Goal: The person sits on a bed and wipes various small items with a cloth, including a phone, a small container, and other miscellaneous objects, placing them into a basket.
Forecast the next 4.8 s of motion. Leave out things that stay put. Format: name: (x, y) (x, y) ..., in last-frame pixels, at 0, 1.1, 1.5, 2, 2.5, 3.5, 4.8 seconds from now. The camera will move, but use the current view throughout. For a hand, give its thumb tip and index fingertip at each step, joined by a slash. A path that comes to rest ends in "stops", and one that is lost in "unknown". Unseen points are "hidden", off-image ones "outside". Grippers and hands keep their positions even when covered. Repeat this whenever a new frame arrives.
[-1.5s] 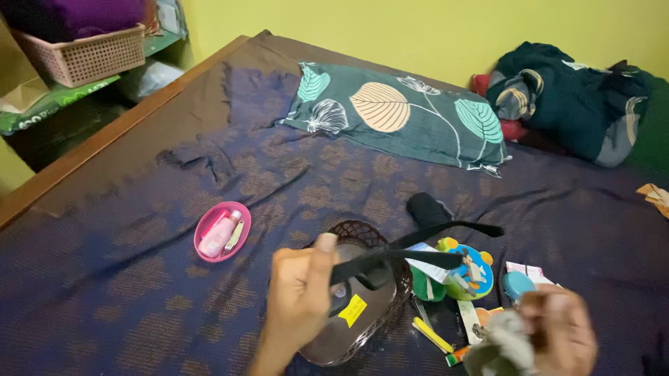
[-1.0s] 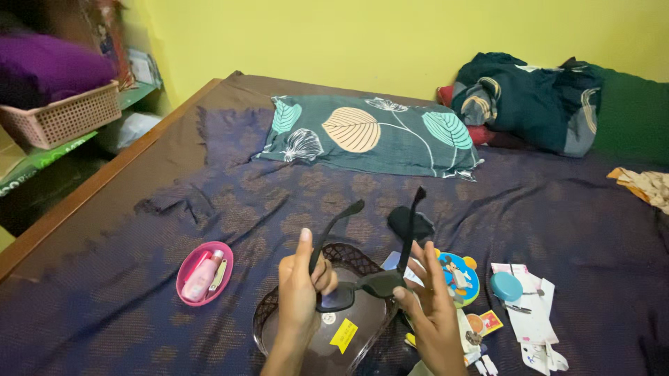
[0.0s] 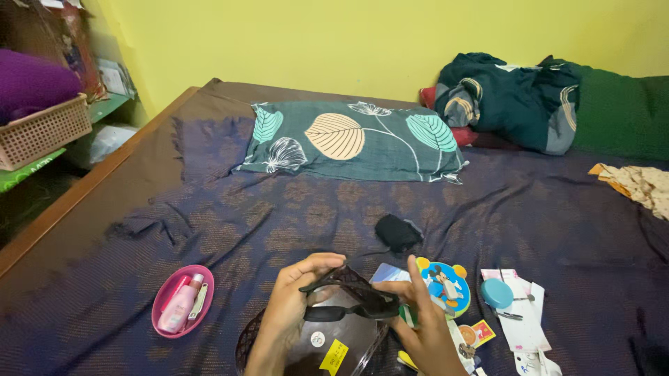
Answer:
black sunglasses: (352, 309) (342, 302) (284, 364) outside (265, 368) outside outside
blue and white ID badge with clip: (390, 276) (390, 276) (390, 276) (390, 276) (390, 276) (390, 276) (366, 326)
left hand: (321, 269)/(338, 260) (236, 275)/(261, 273) (204, 276)/(236, 265) (212, 272)/(241, 265) (212, 271)/(238, 265) (209, 278)/(234, 272) (383, 350)/(392, 316)
right hand: (386, 316)/(403, 257) (375, 301)/(381, 292) (315, 354)/(318, 343) outside/(285, 366) outside/(285, 364) (437, 309)/(441, 286) (388, 353)/(385, 330)

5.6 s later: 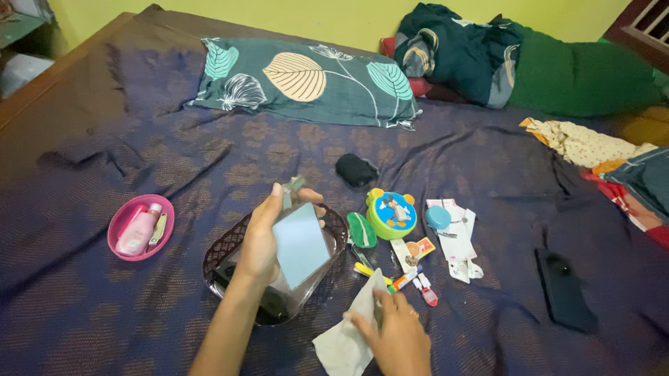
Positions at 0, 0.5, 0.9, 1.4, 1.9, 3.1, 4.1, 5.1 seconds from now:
light grey cloth: (353, 332) (365, 261) (317, 226) (331, 224) (355, 237) (347, 289) (343, 248) (324, 271)
blue and white ID badge with clip: (300, 243) (320, 257) (291, 252) (306, 260) (325, 258) (336, 236) (333, 267) (309, 245)
left hand: (274, 186)/(309, 190) (288, 194)/(324, 204) (250, 201)/(287, 180) (281, 211)/(307, 199) (289, 207)/(322, 225) (298, 199)/(315, 202) (323, 212)/(347, 213) (276, 199)/(327, 206)
right hand: (355, 317)/(379, 292) (360, 279)/(373, 270) (315, 261)/(307, 235) (322, 265)/(314, 238) (355, 272)/(345, 242) (369, 259)/(363, 244) (351, 275)/(342, 243) (330, 294)/(318, 273)

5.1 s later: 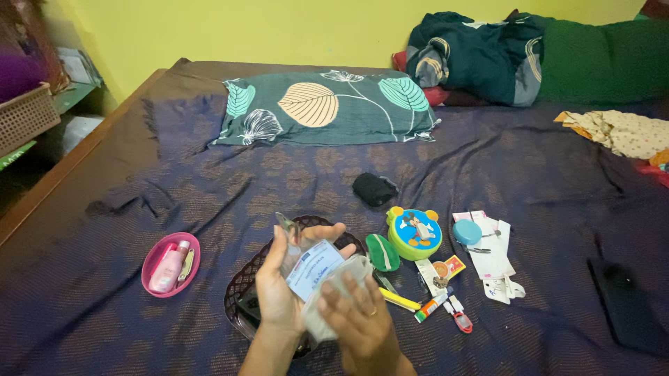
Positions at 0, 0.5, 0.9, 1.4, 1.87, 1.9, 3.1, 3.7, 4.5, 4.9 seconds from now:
light grey cloth: (337, 296) (368, 336) (354, 353) stops
blue and white ID badge with clip: (317, 270) (290, 267) (342, 277) (316, 245) (280, 281) (281, 282) (308, 301) stops
orange and green glue stick: (432, 305) (432, 305) (432, 305) (432, 305) (432, 305) (432, 305) (432, 305) (432, 305) (432, 301) (434, 252)
left hand: (274, 229)/(325, 231) (242, 214)/(272, 219) (313, 224)/(341, 230) (249, 209)/(255, 219) (190, 216)/(207, 222) (190, 215)/(206, 221) (186, 209)/(204, 215) (324, 235)/(322, 236) (348, 245)/(346, 241) (357, 251)/(356, 245)
right hand: (340, 322)/(324, 301) (362, 308)/(357, 288) (366, 283)/(362, 269) (351, 255)/(345, 238) (304, 312)/(292, 298) (302, 316)/(292, 302) (302, 311)/(282, 289) (453, 239)/(455, 227) (443, 301)/(432, 287) (435, 259)/(429, 251)

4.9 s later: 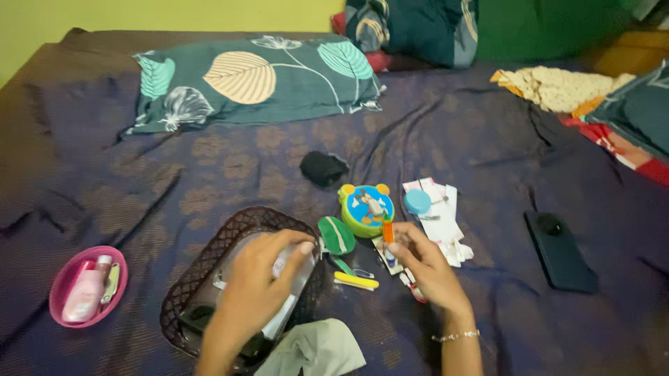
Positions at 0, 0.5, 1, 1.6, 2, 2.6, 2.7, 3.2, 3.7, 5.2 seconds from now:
light grey cloth: (313, 351) (313, 351) (309, 354) (322, 253) (313, 252) (320, 267) (314, 270) (429, 231) (452, 227) (471, 239)
orange and green glue stick: (389, 236) (338, 254) (271, 242) hidden hidden hidden (294, 238) (274, 248) (276, 275) (283, 250)
left hand: (307, 250)/(305, 241) (330, 245)/(340, 240) (264, 225)/(273, 215) (323, 262)/(329, 249) (299, 253)/(304, 235) (305, 248)/(308, 246) (287, 238)/(289, 229) (254, 233)/(253, 231) (254, 258)/(250, 263) (350, 271)/(345, 271)
right hand: (391, 244)/(384, 235) (350, 288)/(334, 274) (328, 352)/(318, 337) (338, 276)/(343, 244) (330, 272)/(331, 243) (323, 276)/(325, 258) (324, 278)/(325, 259) (442, 226)/(439, 203) (468, 219)/(465, 197) (489, 223)/(478, 220)

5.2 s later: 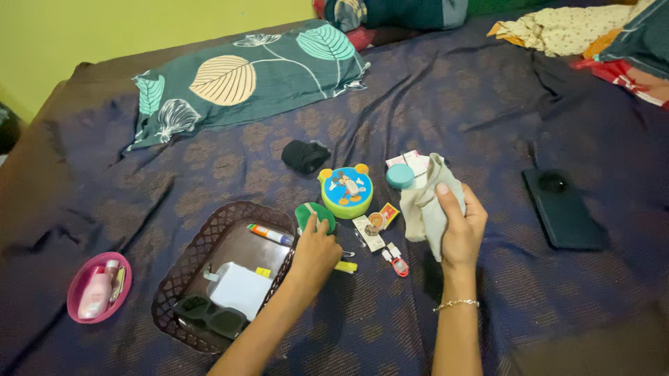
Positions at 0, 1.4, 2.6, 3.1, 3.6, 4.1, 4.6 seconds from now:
light grey cloth: (431, 206) (284, 249) (299, 260) (327, 243) (289, 260) (297, 253) (319, 241)
metal nail clipper: hidden (280, 216) (260, 220) (275, 219) (227, 210) (277, 213) (238, 197)
left hand: (331, 251)/(328, 252) (273, 232)/(284, 216) (251, 217)/(263, 200) (276, 230)/(284, 210) (233, 220)/(227, 200) (275, 224)/(278, 211) (239, 207)/(243, 190)
right hand: (444, 186)/(436, 185) (312, 268)/(287, 246) (304, 269)/(301, 247) (333, 226)/(328, 216) (300, 251)/(295, 239) (292, 248)/(292, 226) (321, 234)/(342, 218)

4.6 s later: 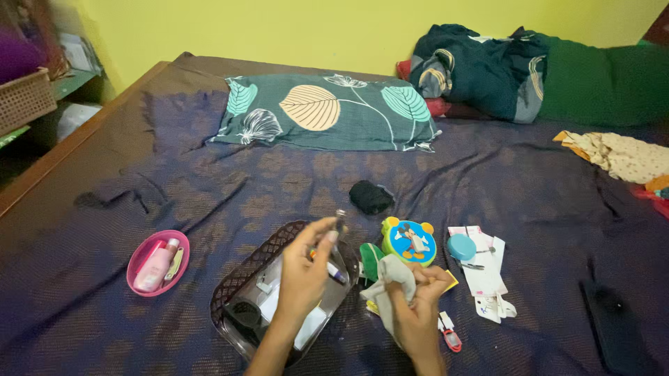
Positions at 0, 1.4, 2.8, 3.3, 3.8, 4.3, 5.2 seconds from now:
light grey cloth: (391, 287) (387, 296) (390, 295) (405, 288) (367, 301) (375, 368) (375, 368)
metal nail clipper: (338, 227) (375, 265) (379, 259) (379, 278) (356, 254) (350, 257) (380, 289)
left hand: (334, 236)/(338, 221) (373, 292)/(375, 260) (370, 282)/(381, 266) (368, 291)/(372, 279) (352, 266)/(359, 255) (343, 257)/(349, 246) (364, 287)/(376, 280)
right hand: (394, 281)/(418, 271) (392, 292)/(391, 280) (395, 294)/(389, 272) (410, 284)/(408, 262) (380, 305)/(369, 286) (357, 312)/(355, 296) (396, 278)/(382, 267)

